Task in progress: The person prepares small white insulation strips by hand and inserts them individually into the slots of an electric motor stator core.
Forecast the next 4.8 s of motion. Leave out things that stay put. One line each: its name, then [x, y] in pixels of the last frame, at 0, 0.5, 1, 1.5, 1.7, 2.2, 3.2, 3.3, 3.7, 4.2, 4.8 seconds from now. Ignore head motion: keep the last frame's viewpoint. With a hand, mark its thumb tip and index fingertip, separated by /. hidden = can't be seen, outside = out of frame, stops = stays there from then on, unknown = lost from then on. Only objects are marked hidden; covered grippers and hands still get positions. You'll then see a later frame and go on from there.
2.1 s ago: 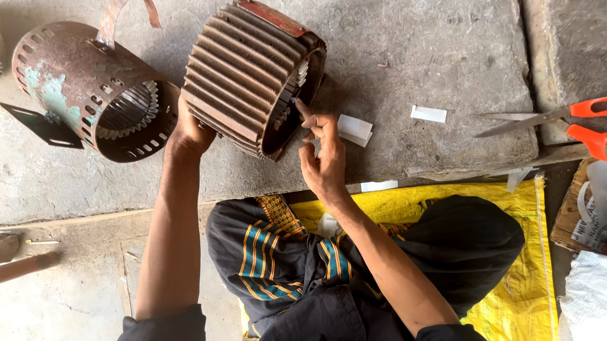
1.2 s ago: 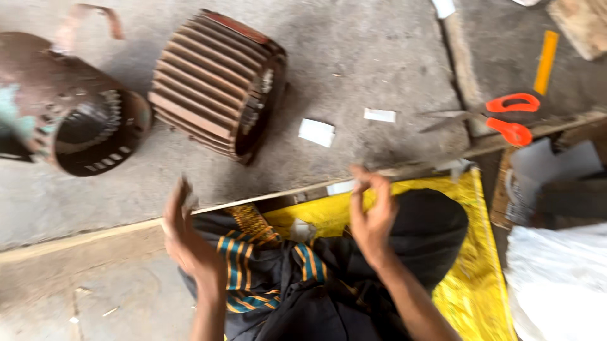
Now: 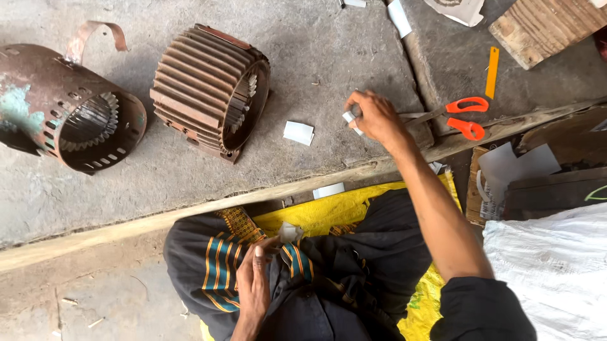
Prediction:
white insulation strip: [353, 122] [304, 198] [283, 225] [286, 235] [291, 236] [302, 238] [270, 133] [253, 113] [249, 110] [245, 109] hidden
left hand: [257, 249]/[275, 241] [289, 227]/[290, 217] [289, 231]/[286, 211] [295, 239]/[292, 227] [298, 244]/[293, 224] [292, 237]/[293, 233] [177, 176]/[182, 166] [167, 161]/[167, 152] [175, 155]/[171, 147] stops
right hand: [351, 127]/[349, 112] [310, 191]/[308, 169] [294, 229]/[297, 216] [298, 239]/[300, 226] [303, 235]/[306, 228] [301, 248]/[307, 230] [269, 127]/[271, 122] [262, 116]/[263, 109] [257, 113]/[257, 106] stops

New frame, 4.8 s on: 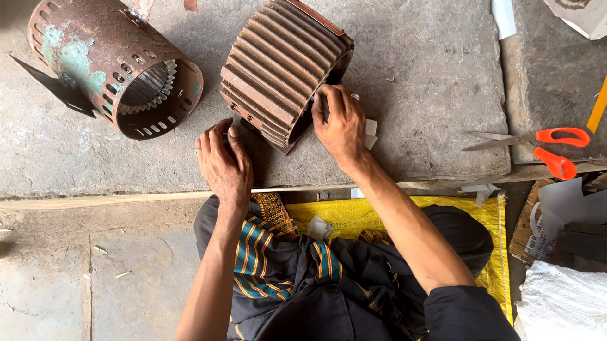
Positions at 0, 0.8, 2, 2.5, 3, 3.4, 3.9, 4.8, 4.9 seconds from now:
finned rusty motor stator: [286, 74] [286, 74] [286, 74] [286, 84] [279, 84] stops
left hand: [231, 130]/[228, 122] [229, 133]/[224, 122] [227, 129]/[226, 123] [216, 63]/[239, 67] [234, 78]/[247, 80] [234, 82]/[245, 83] [234, 84]/[245, 87] [235, 81]/[244, 80] [231, 80]/[243, 79]
right hand: [320, 93]/[323, 92] [326, 106]/[323, 95] [316, 113]/[326, 96] [323, 110]/[324, 104] [314, 136]/[332, 108] [310, 134]/[326, 107] [313, 133]/[327, 106] [317, 131]/[325, 105] [322, 126]/[329, 105]

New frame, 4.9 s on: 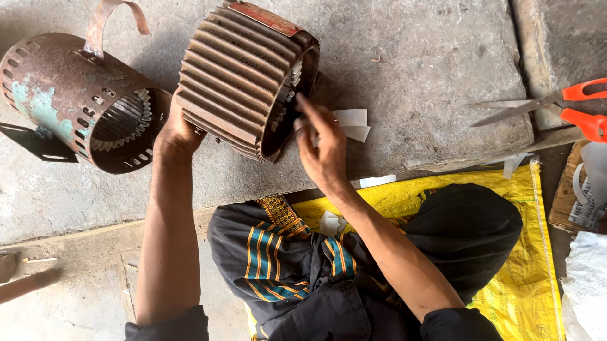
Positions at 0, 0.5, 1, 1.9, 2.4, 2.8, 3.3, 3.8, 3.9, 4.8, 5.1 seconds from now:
finned rusty motor stator: [249, 81] [249, 83] [251, 83] [251, 84] [248, 86] [244, 87] [240, 87] [241, 102] stops
white insulation strip: [350, 117] [350, 117] [350, 117] [350, 117] [350, 117] [350, 117] [349, 119] [314, 209] [308, 220] [381, 294] [393, 285]
left hand: [200, 82]/[214, 78] [201, 83]/[216, 81] [202, 85]/[215, 81] [203, 83]/[216, 78] [199, 81]/[216, 79] [155, 149]/[159, 104] [265, 152]/[182, 136] [308, 222]/[305, 199] [306, 223]/[301, 199] [373, 289]/[369, 261] [377, 297]/[374, 248]
right hand: [299, 119]/[302, 95] [299, 98]/[299, 92] [299, 102]/[300, 95] [299, 99]/[299, 96] [301, 123]/[295, 94] [383, 145]/[387, 126] [349, 127]/[353, 106] [324, 220]/[322, 197] [319, 232]/[316, 214] [380, 309]/[387, 273] [401, 292]/[401, 270]

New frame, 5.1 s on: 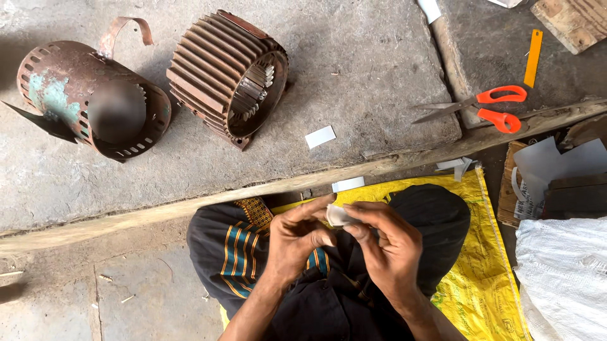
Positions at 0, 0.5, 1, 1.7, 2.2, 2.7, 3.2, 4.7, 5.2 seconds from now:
white insulation strip: [340, 215] [340, 230] [328, 229] [332, 228] [341, 233] [327, 223] [267, 110] [261, 111] [261, 112]
left hand: [332, 239]/[330, 202] [323, 233]/[321, 219] [322, 232]/[320, 222] [326, 233]/[327, 224] [325, 234]/[325, 226] [323, 229]/[322, 224] [181, 140]/[184, 129] [185, 127]/[187, 120] [185, 129]/[188, 122]
right hand: [348, 225]/[348, 208] [335, 243]/[344, 218] [338, 235]/[342, 224] [335, 234]/[343, 222] [333, 237]/[339, 221] [334, 229]/[337, 220] [271, 112]/[272, 108] [264, 122]/[263, 108] [268, 115]/[267, 104]

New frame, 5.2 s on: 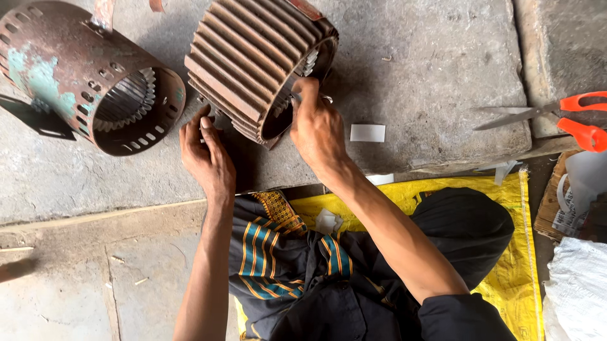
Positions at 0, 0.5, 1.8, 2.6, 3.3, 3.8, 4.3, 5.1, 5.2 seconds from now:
white insulation strip: [294, 98] [302, 101] [299, 103] [303, 90] stops
left hand: [204, 122]/[207, 110] [206, 119]/[207, 108] [183, 69]/[220, 67] [189, 75]/[224, 74] [192, 77]/[224, 75] [195, 78]/[226, 77] stops
right hand: [302, 101]/[303, 89] [302, 114]/[310, 97] [301, 106]/[305, 100] [292, 134]/[302, 100] [294, 133]/[301, 101] [299, 132]/[307, 103] stops

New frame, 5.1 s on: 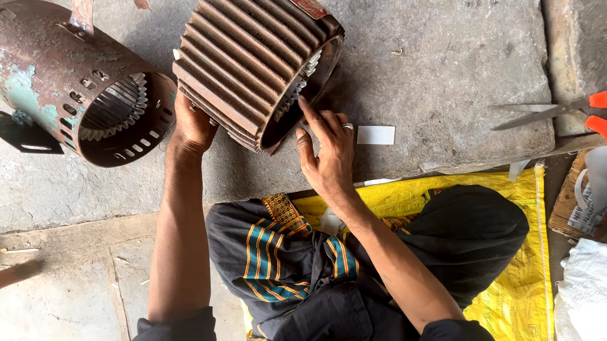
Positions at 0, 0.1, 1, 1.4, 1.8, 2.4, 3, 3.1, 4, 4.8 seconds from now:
finned rusty motor stator: [258, 72] [258, 72] [259, 75] [259, 79] [259, 76] [259, 77] [256, 75] [253, 76] [255, 68] [254, 59]
left hand: [187, 77]/[214, 69] [187, 77]/[215, 70] [211, 64]/[207, 61] [204, 62]/[205, 58] [205, 64]/[207, 60] [206, 65]/[208, 63] [207, 68]/[210, 67] [206, 67]/[211, 67] [209, 64]/[214, 70] [269, 261]/[281, 244]
right hand: [299, 132]/[301, 102] [298, 132]/[302, 101] [303, 104]/[306, 97] [303, 99]/[306, 94] [303, 101]/[305, 95] [303, 99]/[307, 96] [301, 100]/[305, 97] [300, 100]/[305, 95] [312, 114]/[315, 91] [378, 130]/[389, 115]

